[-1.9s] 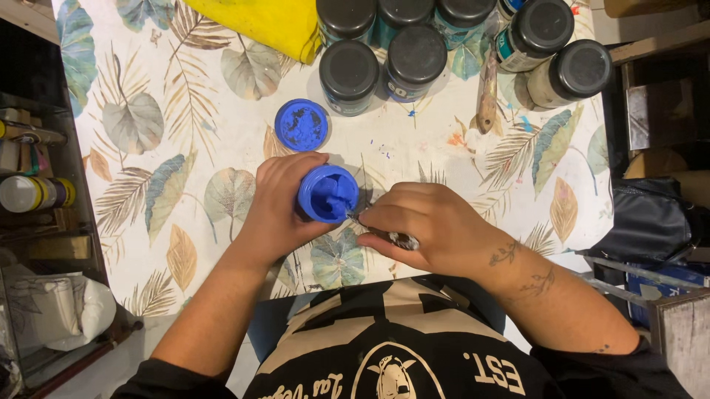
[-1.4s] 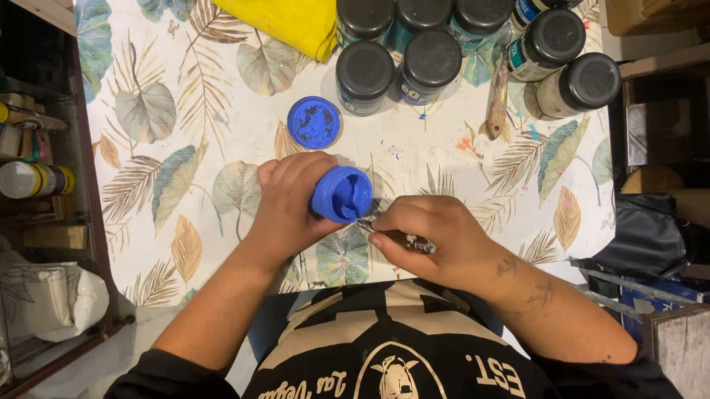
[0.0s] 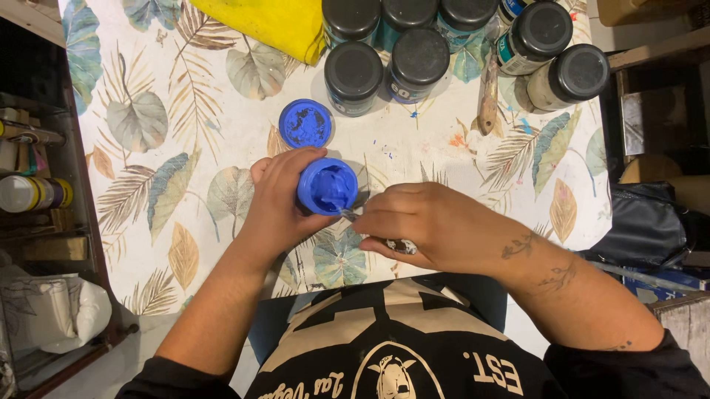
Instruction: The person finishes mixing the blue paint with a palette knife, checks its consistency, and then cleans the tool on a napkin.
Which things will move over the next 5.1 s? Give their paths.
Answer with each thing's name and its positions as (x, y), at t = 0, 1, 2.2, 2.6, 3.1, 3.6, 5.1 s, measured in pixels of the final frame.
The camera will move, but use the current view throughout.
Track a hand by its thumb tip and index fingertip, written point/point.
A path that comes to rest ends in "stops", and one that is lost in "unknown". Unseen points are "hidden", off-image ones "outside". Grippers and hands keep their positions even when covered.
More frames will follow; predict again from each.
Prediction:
open jar of blue paint: (327, 187) (329, 185) (321, 187) (324, 189) (333, 198) (320, 217) (319, 216)
palette knife with dark handle: (355, 218) (368, 177) (374, 221) (363, 219) (365, 203) (353, 218) (369, 185)
left hand: (345, 212)/(324, 155) (350, 224)/(326, 158) (329, 189)/(314, 168) (345, 206)/(314, 158) (351, 215)/(326, 165) (313, 256)/(334, 184) (307, 255)/(333, 185)
right hand: (360, 240)/(352, 232) (387, 201)/(366, 186) (382, 234)/(387, 223) (365, 237)/(364, 230) (363, 200)/(363, 201) (346, 236)/(342, 211) (381, 172)/(394, 160)

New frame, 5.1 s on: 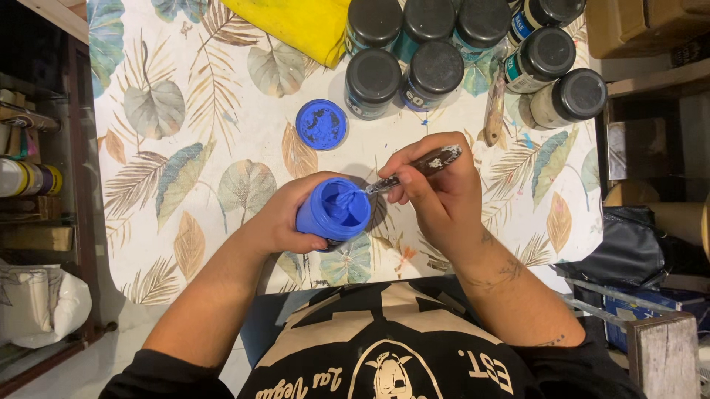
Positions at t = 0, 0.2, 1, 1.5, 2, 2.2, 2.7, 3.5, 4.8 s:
open jar of blue paint: (334, 211) (337, 205) (321, 167) (354, 185) (355, 186) (359, 189) (364, 199) stops
palette knife with dark handle: (390, 181) (393, 188) (382, 193) (395, 218) (383, 212) (389, 195) (392, 209) (387, 210) (414, 211)
left hand: (322, 247)/(348, 183) (346, 247)/(345, 173) (325, 181)/(304, 154) (365, 211)/(345, 152) (367, 217)/(349, 154) (368, 216)/(353, 158) (371, 228)/(365, 167) (366, 222)/(362, 166) (365, 220)/(363, 167)
right hand: (404, 169)/(415, 159) (404, 177)/(421, 169) (398, 177)/(399, 194) (374, 215)/(390, 221) (369, 213)/(388, 224) (375, 195)/(388, 207) (388, 216)/(406, 225) (385, 221)/(409, 234) (401, 207)/(407, 217)

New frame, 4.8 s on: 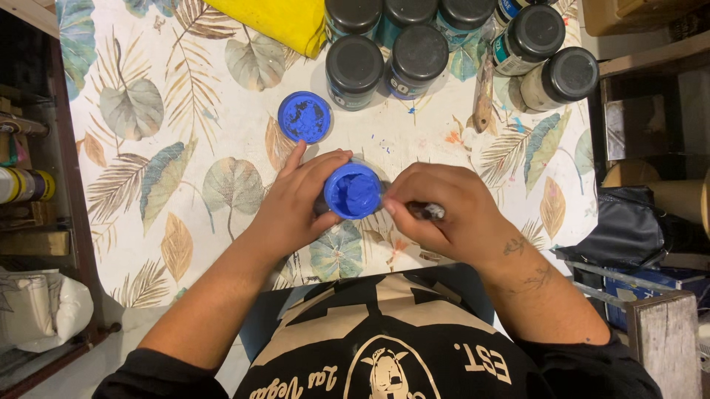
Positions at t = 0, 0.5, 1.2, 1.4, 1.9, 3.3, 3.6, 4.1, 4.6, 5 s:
open jar of blue paint: (352, 191) (349, 185) (348, 187) (345, 188) (347, 184) (329, 172) stops
palette knife with dark handle: (397, 204) (373, 212) (390, 190) (376, 192) (387, 197) (374, 172) (370, 179) (362, 204) (365, 187) (366, 183)
left hand: (353, 214)/(347, 160) (357, 215)/(345, 152) (360, 218)/(348, 155) (357, 216)/(345, 157) (358, 210)/(341, 154) (325, 188)/(324, 150) (326, 188)/(320, 146) (323, 187)/(322, 153) (321, 191)/(320, 154) (319, 188)/(314, 151)
right hand: (383, 201)/(390, 211) (364, 207)/(373, 220) (364, 170)/(380, 190) (350, 180)/(363, 197) (359, 186)/(376, 203) (400, 181)/(395, 169) (393, 189)/(389, 174) (381, 217)/(381, 203) (388, 203)/(384, 195) (377, 188)/(374, 176)

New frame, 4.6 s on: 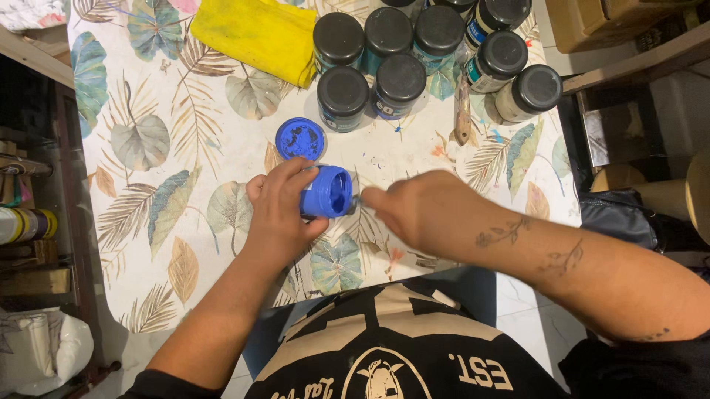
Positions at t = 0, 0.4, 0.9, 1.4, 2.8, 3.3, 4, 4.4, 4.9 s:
open jar of blue paint: (325, 192) (321, 190) (323, 194) (323, 194) (330, 201) (336, 207) (333, 204) (326, 198) (324, 212)
palette knife with dark handle: (358, 199) (359, 195) (363, 186) (364, 200) (422, 216) (392, 203) (407, 205) (415, 215) (431, 209)
left hand: (318, 208)/(314, 172) (316, 205)/(310, 171) (319, 210)/(313, 175) (338, 216)/(311, 172) (342, 228)/(322, 176) (338, 229)/(327, 183) (348, 234)/(326, 178) (336, 223)/(313, 171) (336, 227)/(319, 184)
right hand: (381, 213)/(376, 206) (369, 199)/(366, 189) (385, 194)/(385, 187) (398, 208)/(384, 204) (472, 232)/(448, 221) (416, 207)/(403, 197) (450, 222)/(429, 209) (448, 224)/(442, 226) (477, 225)/(467, 206)

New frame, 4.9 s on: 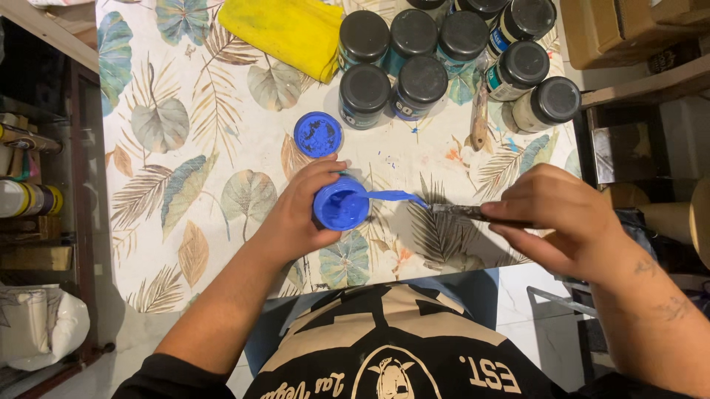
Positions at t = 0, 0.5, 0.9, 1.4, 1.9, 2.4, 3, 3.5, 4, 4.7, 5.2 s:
open jar of blue paint: (341, 205) (335, 206) (341, 206) (337, 200) (333, 199) (343, 209) (343, 200) (339, 193) (328, 185) (342, 203) (330, 191)
palette knife with dark handle: (449, 209) (431, 201) (430, 200) (419, 207) (451, 207) (430, 205) (423, 210) (421, 208) (418, 223) (418, 189) (459, 184)
left hand: (350, 221)/(339, 177) (344, 236)/(336, 175) (350, 232)/(343, 174) (345, 228)/(336, 168) (339, 228)/(333, 168) (348, 241)/(349, 178) (349, 220)/(343, 189) (338, 205)/(334, 174) (337, 202)/(313, 162) (348, 228)/(337, 173) (334, 222)/(320, 161)
right hand: (495, 229)/(486, 210) (462, 213)/(457, 197) (459, 210)/(454, 196) (452, 223)/(443, 208) (493, 228)/(487, 210) (470, 227)/(454, 206) (458, 223)/(445, 212) (457, 223)/(444, 208) (453, 252)/(448, 243) (463, 169)/(459, 171) (529, 165)/(514, 166)

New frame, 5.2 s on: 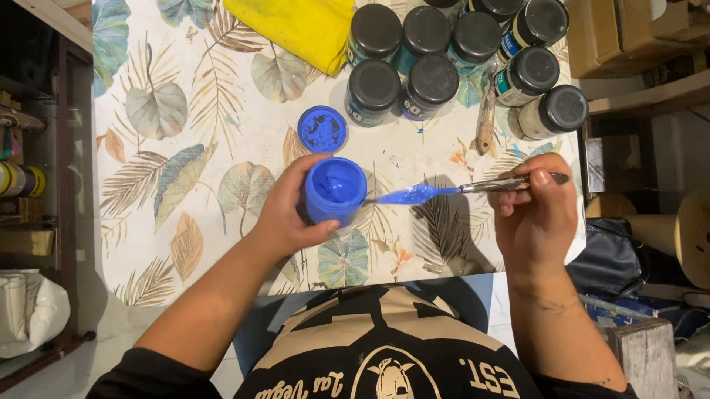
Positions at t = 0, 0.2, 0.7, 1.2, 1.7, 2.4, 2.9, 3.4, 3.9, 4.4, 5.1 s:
open jar of blue paint: (335, 191) (345, 191) (339, 193) (333, 182) (326, 175) (321, 181) (334, 188) (330, 186) (330, 187) stops
palette knife with dark handle: (466, 188) (437, 201) (432, 178) (429, 184) (425, 187) (413, 216) (398, 183) (441, 183) (434, 181) (424, 199) (425, 205)
left hand: (337, 222)/(326, 159) (345, 226)/(337, 160) (347, 223)/(333, 160) (345, 206)/(319, 154) (341, 196)/(308, 147) (332, 212)/(310, 150) (343, 207)/(322, 158) (338, 205)/(315, 159) (338, 208)/(316, 157) (345, 211)/(332, 159) (338, 203)/(338, 164)
right hand: (539, 173)/(523, 173) (489, 178)/(481, 180) (487, 159)/(478, 163) (478, 192)/(481, 184) (479, 200)/(473, 193) (451, 252)/(441, 237) (457, 174)/(434, 175) (496, 178)/(483, 176) (490, 174)/(476, 170) (452, 227)/(445, 212) (452, 214)/(445, 201)

